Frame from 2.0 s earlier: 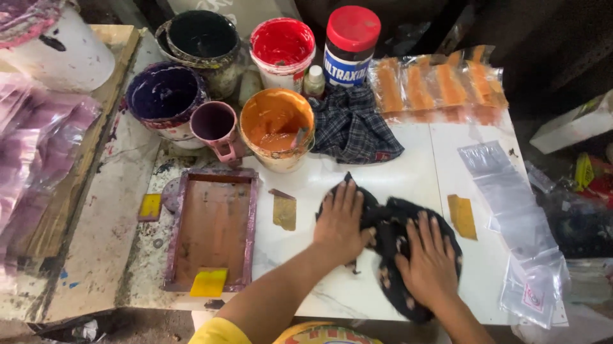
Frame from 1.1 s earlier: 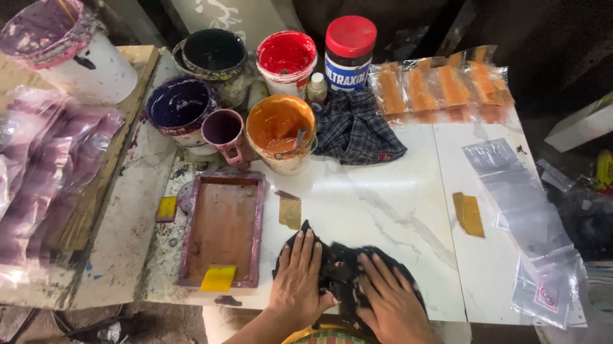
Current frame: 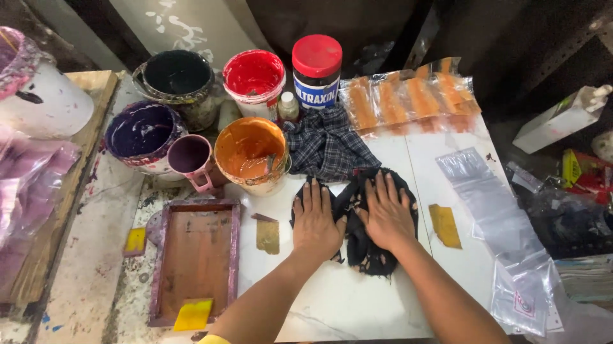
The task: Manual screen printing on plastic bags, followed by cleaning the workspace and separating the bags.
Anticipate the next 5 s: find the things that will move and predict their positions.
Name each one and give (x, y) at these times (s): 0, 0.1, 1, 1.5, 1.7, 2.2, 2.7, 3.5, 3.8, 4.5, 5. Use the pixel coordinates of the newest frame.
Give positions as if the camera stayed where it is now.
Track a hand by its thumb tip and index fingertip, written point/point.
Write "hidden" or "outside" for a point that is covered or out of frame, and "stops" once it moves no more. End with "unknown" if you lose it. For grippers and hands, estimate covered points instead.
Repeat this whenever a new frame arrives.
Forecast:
black floral cloth: (359, 218) (356, 221) (369, 284) (408, 286) (410, 274) (356, 272) (349, 292) (379, 219) (348, 304) (333, 302) (390, 206)
left hand: (345, 217)/(325, 191) (344, 220)/(324, 193) (356, 284)/(339, 244) (399, 279)/(387, 235) (398, 258)/(388, 217) (329, 290)/(314, 250) (337, 297)/(328, 258) (295, 303)/(287, 276) (301, 305)/(291, 277) (296, 310)/(277, 268) (330, 305)/(308, 265)
right hand: (357, 208)/(366, 184) (355, 210)/(364, 186) (373, 300)/(379, 265) (412, 323)/(433, 289) (410, 313)/(429, 280) (345, 276)/(357, 239) (322, 307)/(325, 261) (373, 203)/(392, 184) (344, 317)/(333, 286) (301, 322)/(294, 287) (377, 195)/(389, 167)

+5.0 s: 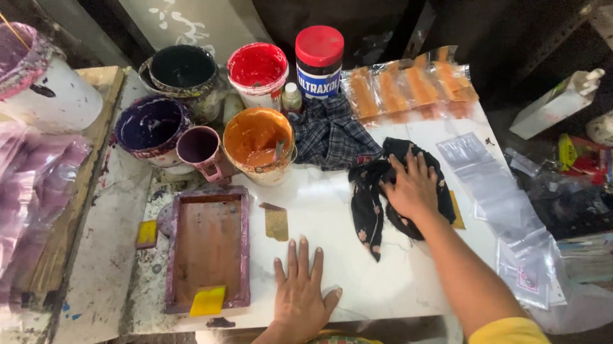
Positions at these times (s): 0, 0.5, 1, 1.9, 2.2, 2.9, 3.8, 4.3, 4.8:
black floral cloth: (395, 191) (354, 275) (407, 276) (378, 257) (374, 300) (321, 253) (297, 259) (286, 259) (303, 247)
dark plaid cloth: (330, 136) (330, 136) (330, 136) (330, 136) (330, 136) (337, 147) (361, 190) (419, 222) (375, 270)
left hand: (341, 287)/(319, 248) (330, 292)/(302, 247) (352, 254)/(335, 221) (367, 286)/(346, 239) (367, 311)/(368, 262) (340, 282)/(330, 244) (287, 263)/(288, 250) (263, 261)/(264, 254) (283, 252)/(287, 242)
right hand: (382, 180)/(392, 154) (313, 291)/(307, 252) (433, 263)/(434, 250) (369, 266)/(373, 243) (383, 267)/(379, 250) (326, 181)/(330, 158) (343, 213)/(347, 185) (401, 239)/(410, 211) (352, 305)/(355, 263)

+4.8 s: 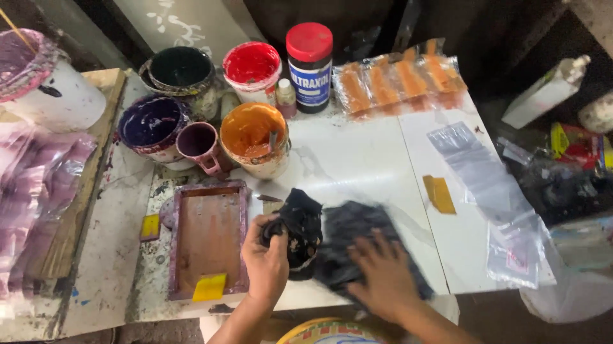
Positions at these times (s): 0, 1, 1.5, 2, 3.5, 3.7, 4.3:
black floral cloth: (297, 229) (311, 245) (311, 246) (310, 248) (378, 195) (373, 190) (365, 280)
dark plaid cloth: (369, 253) (328, 137) (322, 137) (322, 132) (314, 126) stops
left hand: (278, 234)/(282, 225) (316, 268)/(316, 252) (316, 267)/(315, 252) (314, 267)/(314, 253) (313, 243)/(310, 226) (312, 259)/(303, 237) (318, 279)/(301, 247)
right hand: (347, 286)/(349, 248) (303, 149)/(311, 131) (328, 180)/(339, 143) (363, 139)/(355, 141) (387, 183)/(381, 180) (359, 173)/(372, 153) (362, 285)/(360, 277)

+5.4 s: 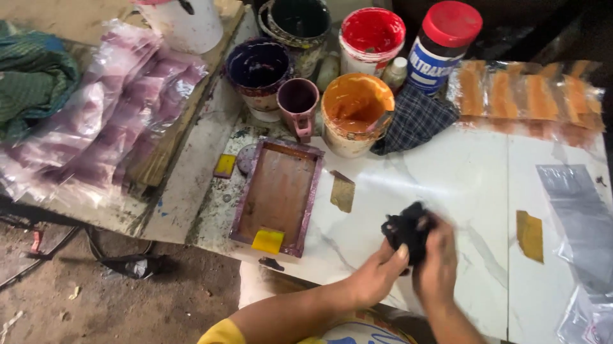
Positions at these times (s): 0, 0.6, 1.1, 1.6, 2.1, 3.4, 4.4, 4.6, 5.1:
black floral cloth: (409, 232) (434, 238) (433, 141) (411, 111) (402, 107) stops
bunch of clear plastic bags: (589, 244) (589, 244) (589, 244) (589, 244) (610, 260) (599, 272) (600, 275) (600, 277) (589, 278)
left hand: (403, 248)/(408, 225) (436, 242)/(438, 220) (401, 244)/(404, 217) (375, 238)/(381, 217) (389, 258)/(387, 225) (388, 257)/(387, 226) (584, 283)/(537, 256) (580, 278)/(542, 257) (568, 265)/(546, 258)
right hand: (439, 232)/(429, 215) (459, 230)/(430, 213) (442, 128)/(436, 130) (404, 119)/(404, 106) outside outside (600, 274)/(610, 281) (609, 272)/outside outside

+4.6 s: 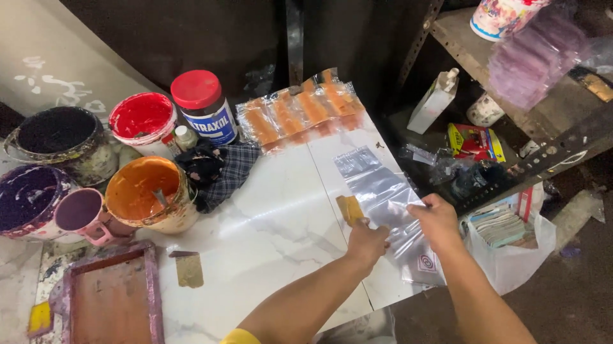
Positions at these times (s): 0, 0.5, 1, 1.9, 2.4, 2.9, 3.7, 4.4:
bunch of clear plastic bags: (397, 218) (395, 222) (385, 195) (382, 197) (387, 200) (389, 202) (405, 228) (410, 250)
clear plastic bag with pink logo: (424, 263) (424, 263) (419, 251) (402, 255) (402, 255) (410, 249) (415, 255) (415, 255)
single clear plastic bag: hidden hidden hidden hidden hidden hidden (404, 228) (411, 243)
left hand: (385, 228)/(367, 223) (382, 220)/(375, 220) (361, 193)/(360, 198) (359, 205)/(357, 203) (368, 201)/(360, 199) (367, 196)/(364, 204) (374, 212)/(365, 208) (311, 246)/(309, 233)
right hand: (409, 207)/(417, 206) (415, 200)/(418, 204) (409, 255)/(423, 231) (403, 205)/(407, 198) (416, 216)/(424, 204) (400, 251)/(413, 229) (416, 227)/(415, 222) (434, 234)/(432, 231)

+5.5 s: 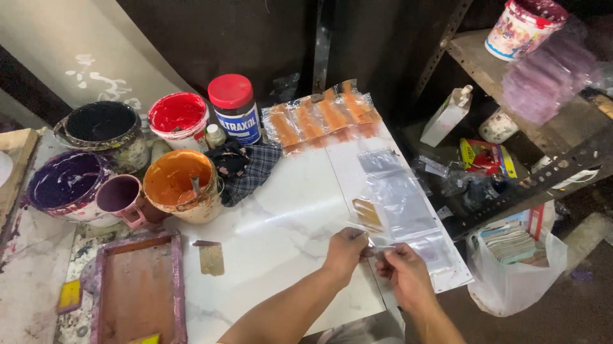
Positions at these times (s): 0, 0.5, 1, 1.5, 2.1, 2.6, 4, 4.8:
single clear plastic bag: (375, 234) (400, 218) (407, 216) (415, 215) (422, 217) (419, 219) (397, 177) (310, 145)
left hand: (364, 239)/(363, 242) (382, 242)/(382, 239) (395, 238)/(389, 245) (400, 220)/(394, 220) (412, 233)/(406, 209) (411, 234)/(407, 228) (400, 184)/(370, 154) (284, 135)/(284, 136)
right hand: (387, 251)/(390, 253) (422, 237)/(419, 234) (444, 217)/(442, 220) (445, 211)/(442, 214) (456, 207)/(454, 209) (455, 210)/(452, 211) (425, 171)/(426, 172) (392, 225)/(399, 205)

